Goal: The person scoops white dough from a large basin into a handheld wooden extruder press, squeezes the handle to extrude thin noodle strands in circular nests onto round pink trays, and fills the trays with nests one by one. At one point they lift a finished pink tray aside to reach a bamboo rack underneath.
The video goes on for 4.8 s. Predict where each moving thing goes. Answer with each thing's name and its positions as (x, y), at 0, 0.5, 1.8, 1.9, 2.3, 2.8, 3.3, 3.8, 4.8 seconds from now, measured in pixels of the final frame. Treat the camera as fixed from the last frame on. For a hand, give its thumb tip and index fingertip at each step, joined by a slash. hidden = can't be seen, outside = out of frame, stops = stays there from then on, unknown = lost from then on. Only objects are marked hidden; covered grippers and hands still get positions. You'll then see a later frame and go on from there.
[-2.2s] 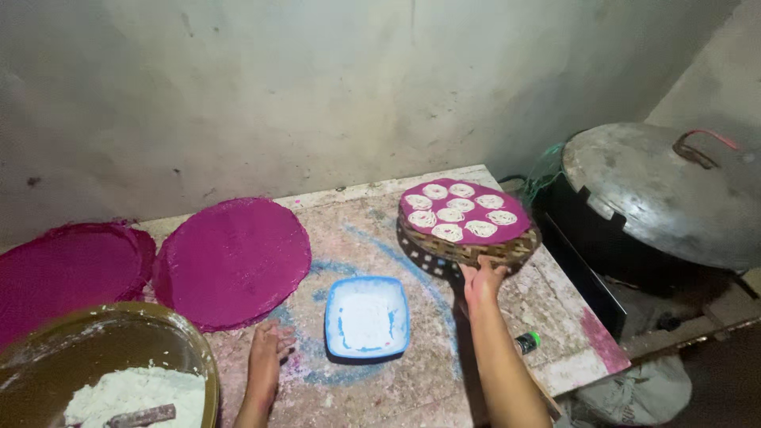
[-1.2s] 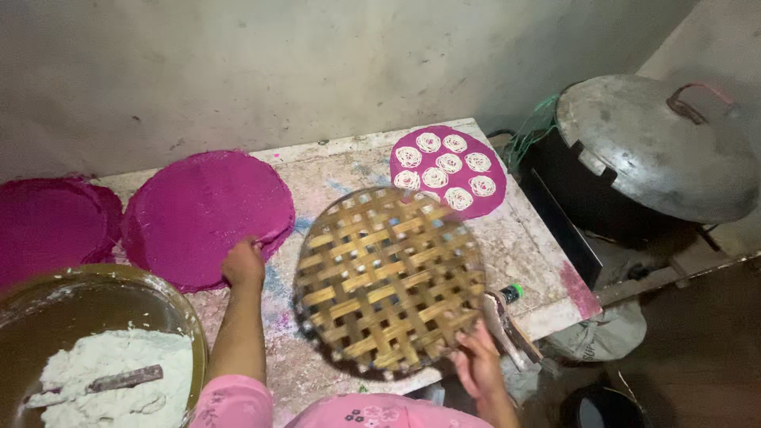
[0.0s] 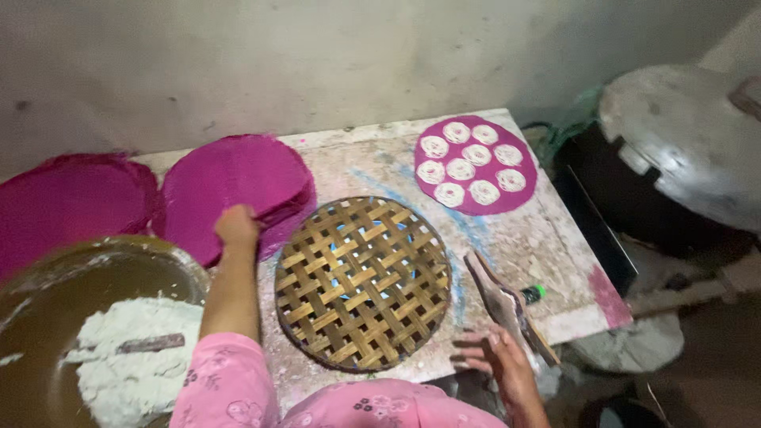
round magenta mesh sheet: (235, 190) (224, 189) (364, 263) (364, 262) stops
wooden extruder press: (505, 307) (505, 307) (513, 294) (516, 281) (368, 299) (343, 295) (350, 285) (356, 275) outside
left hand: (268, 211)/(255, 207) (242, 178)/(209, 172) (401, 353)/(397, 314) (399, 348)/(394, 308) (289, 244)/(308, 254) (275, 258)/(283, 276) (279, 251)/(287, 269) (317, 266)/(354, 275) outside
right hand: (495, 336)/(483, 325) (520, 333)/(509, 321) (519, 339)/(548, 324) (522, 327)/(542, 320) (421, 299)/(423, 333) (376, 294)/(398, 313) (381, 285)/(400, 292) (391, 277)/(413, 293) outside/(252, 425)

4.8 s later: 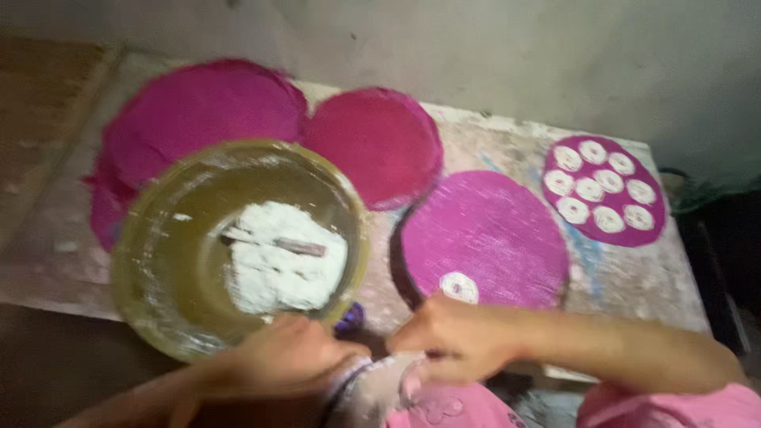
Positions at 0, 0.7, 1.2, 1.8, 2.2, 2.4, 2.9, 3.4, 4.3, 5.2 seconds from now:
wooden extruder press: (375, 386) (242, 244) (179, 249) (183, 250) (227, 241) (259, 246) (253, 207) (264, 191) (285, 243) (252, 192)
dough knife: (291, 245) (291, 245) (286, 245) (281, 316) (317, 273) (309, 253) (261, 199) (312, 242) (301, 259) (296, 245)
left hand: (351, 369)/(354, 364) (228, 286)/(243, 281) (198, 265)/(180, 239) (204, 267)/(185, 241) (228, 256)/(215, 211) (267, 270)/(265, 227) (273, 233)/(264, 194) (285, 217)/(252, 153) (291, 265)/(304, 228) (271, 223)/(234, 158)
right hand: (410, 388)/(419, 359) (325, 213)/(301, 186) (303, 262)/(303, 256) (293, 336)/(294, 316) (341, 268)/(333, 277) (317, 267)/(314, 253) (305, 244)/(293, 210) (324, 263)/(322, 237) (324, 287)/(314, 261) (303, 260)/(300, 234)

